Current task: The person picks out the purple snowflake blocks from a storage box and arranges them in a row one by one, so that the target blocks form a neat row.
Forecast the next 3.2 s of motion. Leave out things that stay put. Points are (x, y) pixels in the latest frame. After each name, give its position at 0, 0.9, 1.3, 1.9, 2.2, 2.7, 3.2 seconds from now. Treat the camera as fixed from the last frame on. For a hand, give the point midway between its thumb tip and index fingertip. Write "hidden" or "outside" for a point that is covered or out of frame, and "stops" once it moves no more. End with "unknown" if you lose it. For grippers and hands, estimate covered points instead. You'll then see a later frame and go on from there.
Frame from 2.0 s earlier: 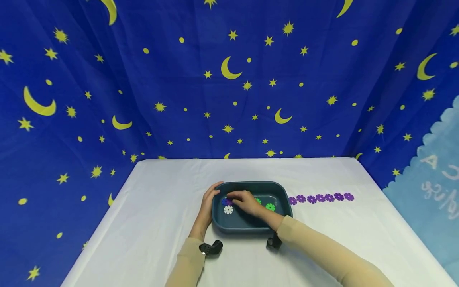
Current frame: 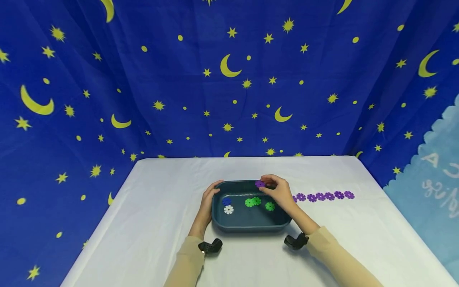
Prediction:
purple snowflake block: (260, 184) (296, 178) (314, 177) (351, 184) (362, 190) stops
right hand: (259, 184) (296, 178) (313, 177) (352, 185) (362, 191) (366, 193) (367, 193)

